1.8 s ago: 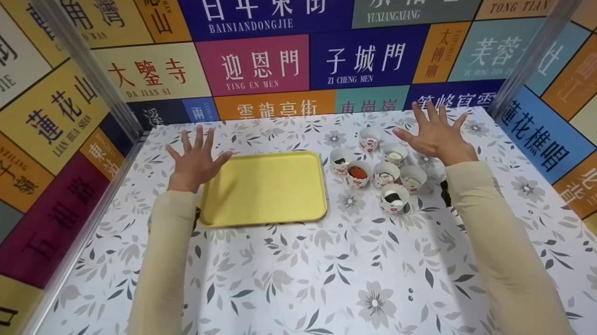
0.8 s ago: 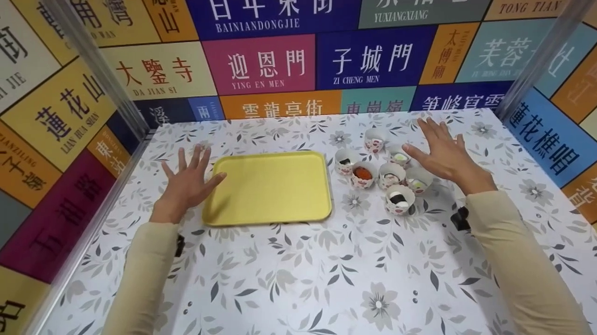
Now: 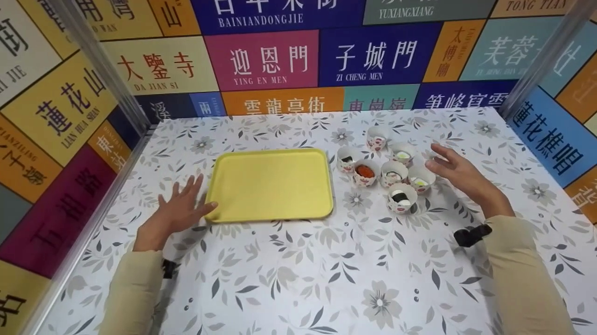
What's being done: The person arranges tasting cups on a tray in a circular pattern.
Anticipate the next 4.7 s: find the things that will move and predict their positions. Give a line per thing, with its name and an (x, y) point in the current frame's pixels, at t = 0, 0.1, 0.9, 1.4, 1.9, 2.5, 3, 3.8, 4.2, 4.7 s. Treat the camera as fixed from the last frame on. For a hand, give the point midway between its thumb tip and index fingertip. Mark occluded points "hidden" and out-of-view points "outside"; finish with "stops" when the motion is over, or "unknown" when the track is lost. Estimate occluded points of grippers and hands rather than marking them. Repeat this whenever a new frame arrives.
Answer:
floral paper cup with yellow-green sushi: (421, 180) (421, 180) (421, 180) (420, 177) (423, 174) (426, 167) (421, 162) (402, 160) (393, 162) (378, 165)
left hand: (216, 184) (217, 189) (220, 200) unknown
right hand: (436, 150) (435, 154) (424, 171) (420, 171) (423, 166) (427, 158) (422, 154) (405, 153) (395, 155) (381, 156)

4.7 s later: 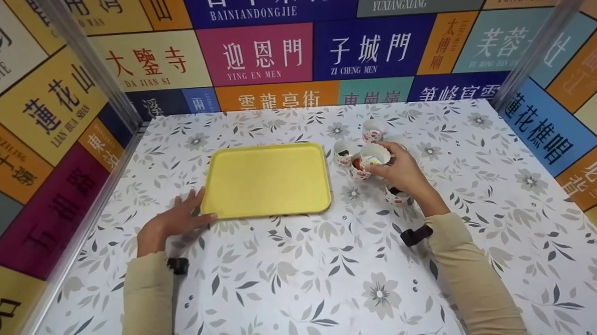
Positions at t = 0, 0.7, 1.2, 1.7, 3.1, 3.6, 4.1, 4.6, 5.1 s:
floral paper cup with yellow-green sushi: (375, 158) (350, 152) (335, 155) (317, 159) (286, 157) (278, 155) (267, 153) stops
right hand: (377, 149) (355, 143) (337, 148) (320, 152) (290, 152) (282, 148) (275, 148) stops

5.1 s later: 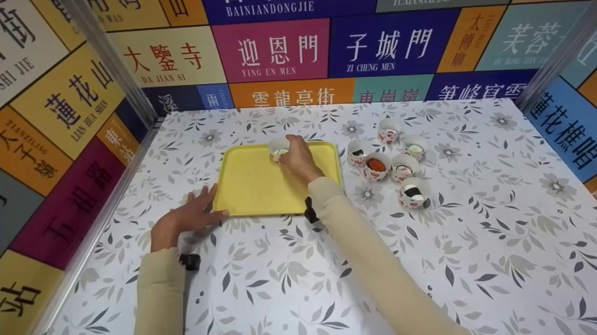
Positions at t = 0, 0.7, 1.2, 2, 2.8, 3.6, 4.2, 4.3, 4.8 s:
right hand: (290, 143) (297, 134) (311, 131) (353, 132) (398, 154) (429, 169) (427, 180) (427, 181) (422, 184)

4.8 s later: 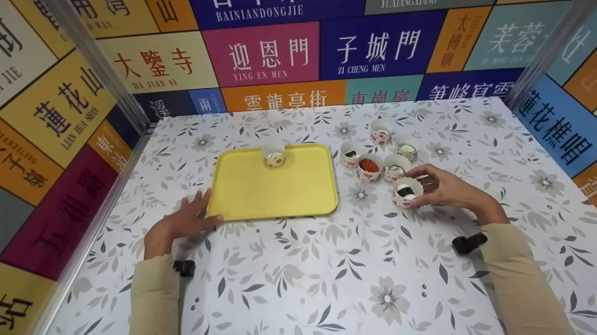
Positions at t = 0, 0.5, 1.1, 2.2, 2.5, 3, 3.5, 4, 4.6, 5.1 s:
floral paper cup with seaweed-banded white sushi: (407, 192) (407, 192) (407, 192) (400, 193) (396, 193) (386, 190) (372, 185) (359, 171) (340, 155) (324, 157)
right hand: (414, 184) (412, 186) (409, 188) (402, 188) (398, 188) (388, 185) (374, 180) (362, 167) (344, 150) (328, 152)

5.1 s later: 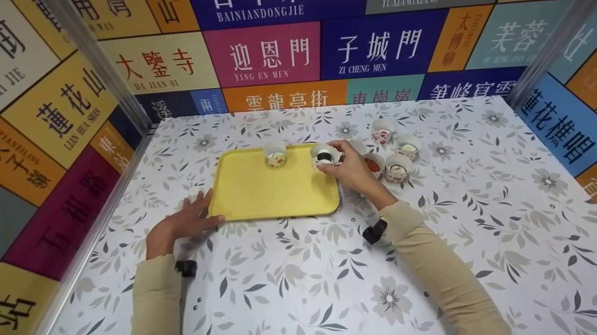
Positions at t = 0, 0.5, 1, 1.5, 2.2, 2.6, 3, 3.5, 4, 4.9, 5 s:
floral paper cup with seaweed-banded white sushi: (326, 157) (312, 163) (303, 165) (299, 164) (294, 164) stops
right hand: (329, 152) (317, 155) (307, 158) (303, 158) (298, 159) (298, 158) (299, 156) (306, 152) (326, 144) (374, 144) (378, 144)

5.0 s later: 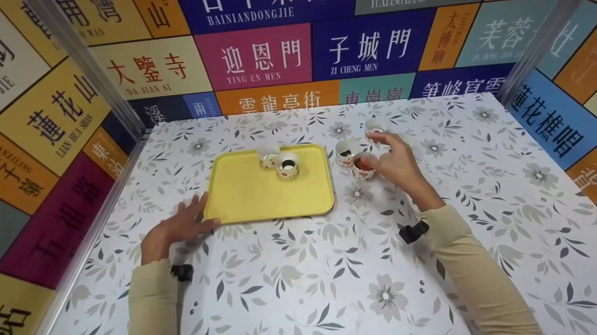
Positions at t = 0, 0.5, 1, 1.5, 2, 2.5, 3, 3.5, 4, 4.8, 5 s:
floral paper cup with pink-centered sushi roll: (391, 167) (391, 167) (391, 167) (391, 167) (392, 166) (392, 166) (396, 157) (386, 154) (361, 167) (316, 182) (308, 184)
right hand: (371, 142) (396, 140) (403, 146) (402, 152) (396, 156) (396, 157) (400, 148) (390, 145) (366, 156) (321, 174) (315, 176)

